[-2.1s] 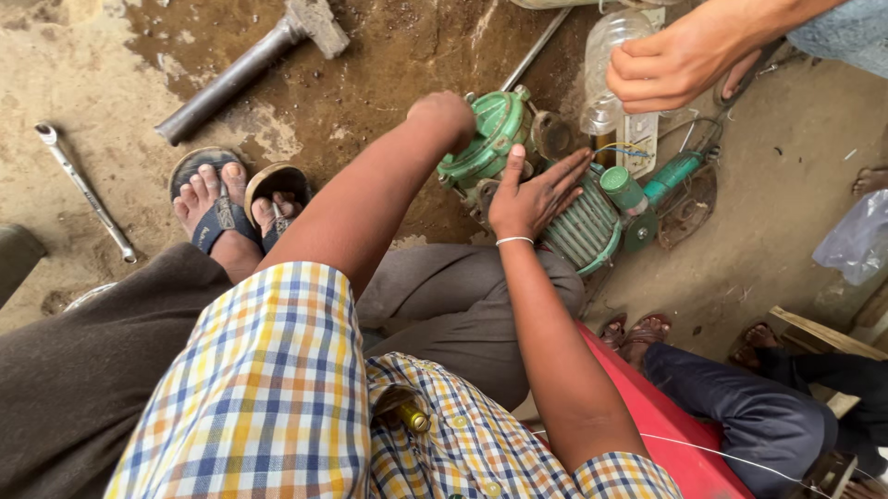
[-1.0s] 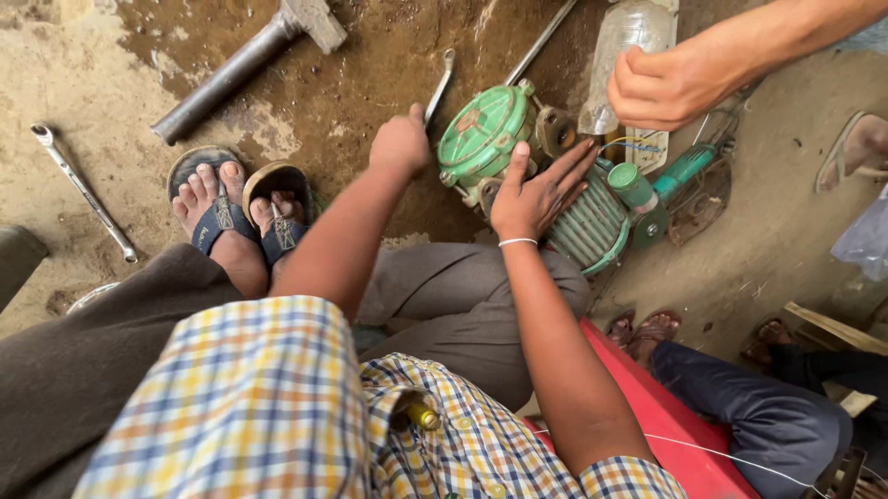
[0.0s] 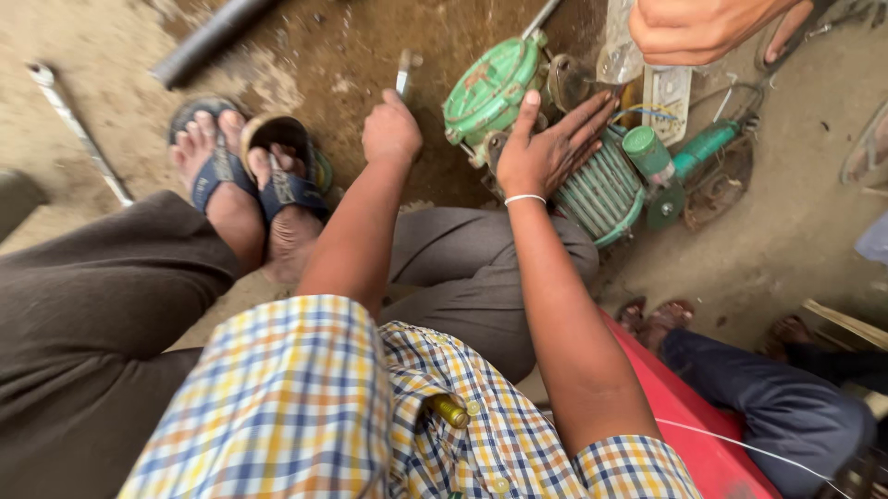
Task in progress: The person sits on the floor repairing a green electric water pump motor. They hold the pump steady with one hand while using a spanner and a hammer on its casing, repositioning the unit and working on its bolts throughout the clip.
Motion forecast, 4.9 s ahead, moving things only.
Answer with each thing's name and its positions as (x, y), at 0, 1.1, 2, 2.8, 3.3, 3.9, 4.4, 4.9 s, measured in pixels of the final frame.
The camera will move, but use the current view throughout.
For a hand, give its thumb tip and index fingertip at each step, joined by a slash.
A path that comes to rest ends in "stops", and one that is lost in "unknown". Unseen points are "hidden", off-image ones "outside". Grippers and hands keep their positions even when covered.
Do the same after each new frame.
steel offset ring spanner: (400, 94) (422, 115) (408, 133) (409, 152) (404, 136) (430, 123) (403, 139) (395, 121)
left hand: (397, 105)/(392, 103) (437, 123)/(433, 122) (388, 148)/(397, 125) (443, 131)/(435, 135) (386, 160)/(391, 135) (406, 162)/(406, 158) (386, 161)/(391, 139) (386, 136)/(386, 127)
right hand: (531, 95)/(610, 93) (522, 76)/(595, 71) (523, 86)/(598, 82) (525, 83)/(599, 98) (523, 85)/(605, 94) (525, 78)/(600, 88) (519, 84)/(597, 91) (527, 82)/(602, 85)

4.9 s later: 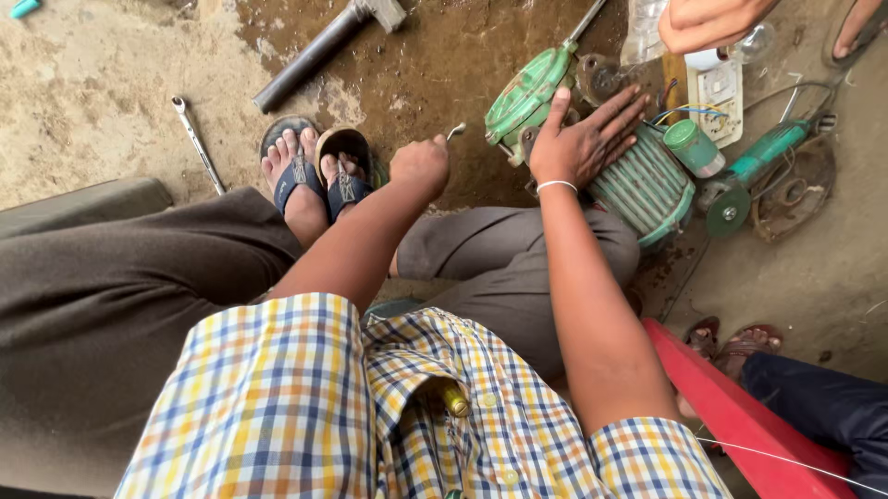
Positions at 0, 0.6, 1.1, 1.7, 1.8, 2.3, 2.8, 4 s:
steel offset ring spanner: (445, 139) (486, 244) (486, 244) (486, 244) (486, 244) (486, 244) (486, 244) (440, 165)
smartphone in green case: hidden hidden (397, 323) (383, 403) (377, 402) (329, 498) outside (404, 432)
left hand: (438, 152)/(438, 145) outside (149, 339)/(456, 198) (352, 448)/(460, 380) outside/(438, 385) outside outside (442, 152)/(439, 151)
right hand: (564, 89)/(639, 87) (556, 75)/(629, 71) (551, 77)/(621, 68) (551, 78)/(624, 72) (550, 79)/(623, 71) (548, 79)/(619, 68) (553, 77)/(622, 67) (548, 81)/(615, 72)

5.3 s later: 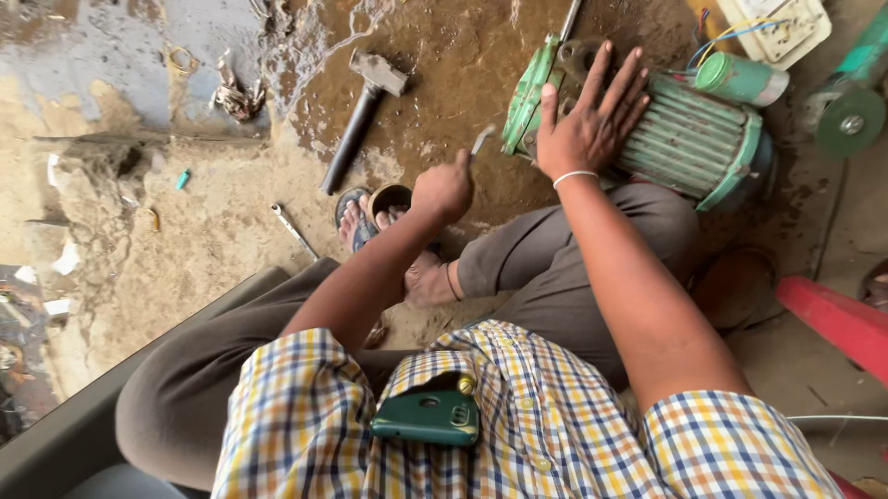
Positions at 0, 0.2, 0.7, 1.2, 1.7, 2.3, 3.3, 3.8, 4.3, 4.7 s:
steel offset ring spanner: (473, 150) (486, 156) (490, 158) (464, 153) (488, 151) hidden (477, 151) (474, 160) (488, 162) (491, 167)
left hand: (461, 175)/(460, 163) (473, 175)/(469, 169) (482, 177)/(479, 166) (467, 171)/(456, 161) (479, 169)/(475, 162) (493, 159)/(491, 162) (473, 158)/(463, 164) (493, 150)/(489, 154) (482, 182)/(478, 177) (487, 191)/(485, 167)
right hand: (546, 86)/(609, 44) (546, 82)/(612, 39) (545, 82)/(611, 40) (549, 81)/(632, 47) (555, 75)/(635, 48) (550, 77)/(632, 47) (549, 77)/(630, 43) stops

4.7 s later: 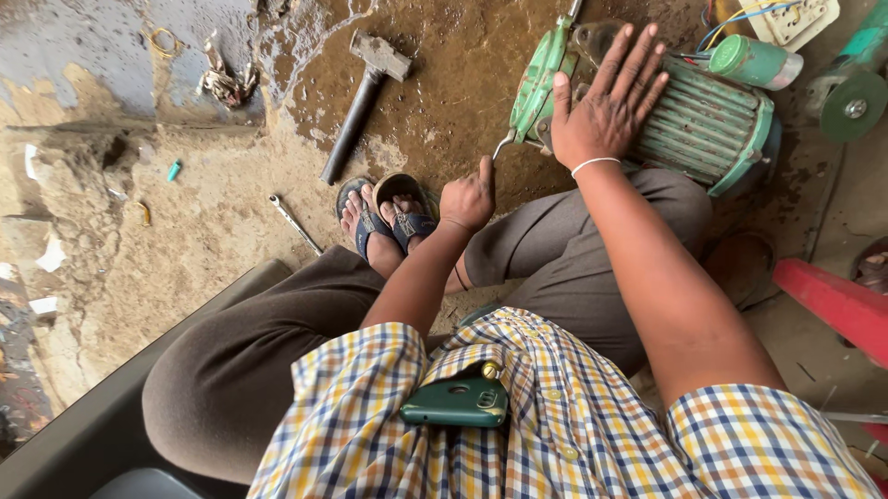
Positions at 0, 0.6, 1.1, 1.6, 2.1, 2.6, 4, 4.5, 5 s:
steel offset ring spanner: (495, 154) (462, 110) hidden hidden hidden (555, 86) (510, 64) (550, 62) (544, 83)
left hand: (489, 178)/(487, 153) (469, 120)/(462, 121) (538, 105)/(540, 98) (558, 75)/(559, 78) (565, 58)/(568, 60) (568, 80)/(572, 82) (503, 115)/(500, 70) (557, 111)/(567, 100) (547, 118)/(547, 84)
right hand: (559, 71)/(636, 28) (576, 68)/(644, 22) (588, 75)/(653, 28) (588, 73)/(653, 22) (606, 73)/(669, 22) (609, 77)/(673, 24) (603, 73)/(665, 21) stops

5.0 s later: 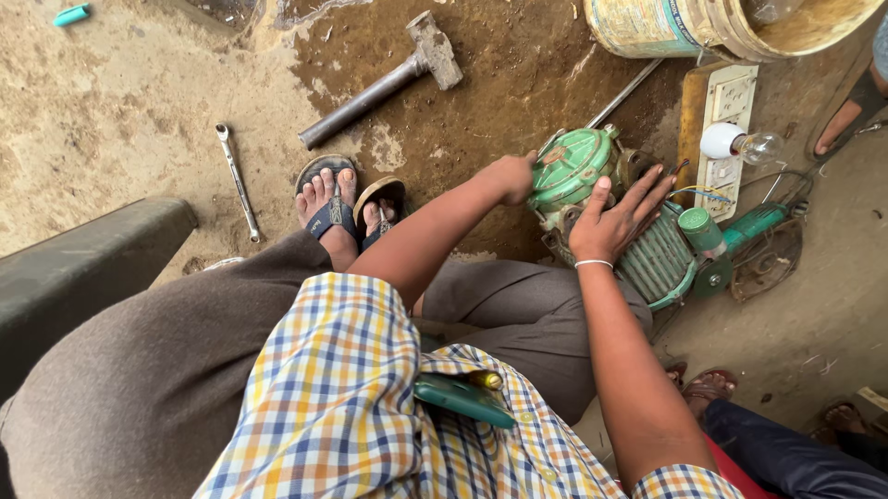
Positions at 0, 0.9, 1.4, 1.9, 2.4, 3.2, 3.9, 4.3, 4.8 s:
steel offset ring spanner: (540, 152) (550, 141) (558, 160) (532, 150) hidden hidden hidden (554, 142) (556, 144)
left hand: (530, 183)/(539, 154) (523, 179)/(528, 171) (561, 157)/(576, 147) (506, 173)/(514, 156) (532, 154)/(532, 143) (568, 157)/(563, 139) (571, 149)/(570, 136) (512, 162)/(518, 136) (534, 157)/(520, 151)
right hand: (603, 179)/(662, 166) (604, 179)/(663, 165) (600, 178)/(660, 166) (598, 178)/(657, 165) (583, 170)/(643, 162) (575, 166)/(638, 159) (573, 165)/(638, 162) (570, 163)/(638, 164) (577, 168)/(646, 167)

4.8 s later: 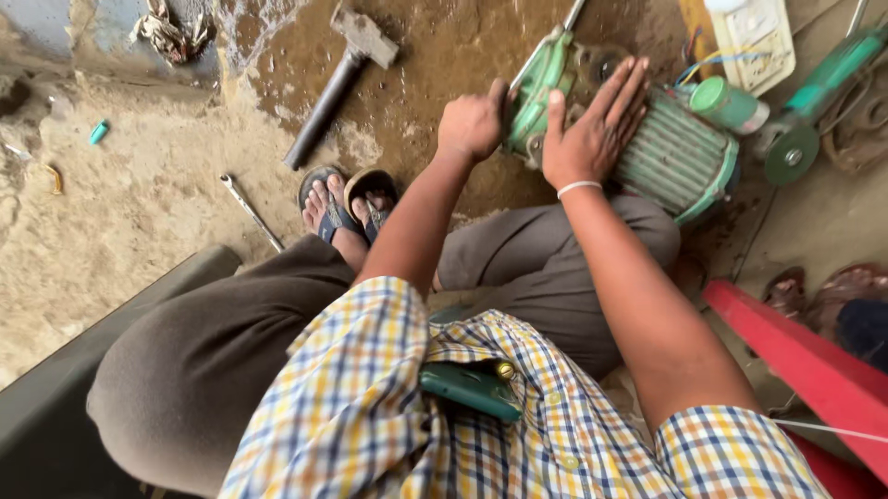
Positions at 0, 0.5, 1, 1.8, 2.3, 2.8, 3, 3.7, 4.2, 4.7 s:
steel offset ring spanner: (522, 75) (469, 128) (468, 159) (468, 159) (468, 159) (468, 159) (468, 159) (468, 159) (479, 128) (452, 104)
metal-handled hammer: (334, 93) (334, 93) (340, 75) outside (250, 50) (383, 92) (339, 82) (388, 85) stops
left hand: (514, 96)/(501, 96) (471, 130)/(453, 106) (349, 96)/(332, 73) outside (280, 50)/(242, 46) (403, 100)/(375, 92) (358, 78)/(339, 81) (455, 109)/(452, 90) (474, 126)/(480, 149) (457, 130)/(450, 115)
right hand: (553, 91)/(633, 58) (561, 83)/(639, 49) (544, 93)/(632, 51) (553, 82)/(625, 47) (563, 83)/(635, 51) (564, 87)/(635, 50) (555, 90)/(631, 47) (601, 88)/(657, 47) (602, 89)/(681, 66) (650, 67)/(714, 52)

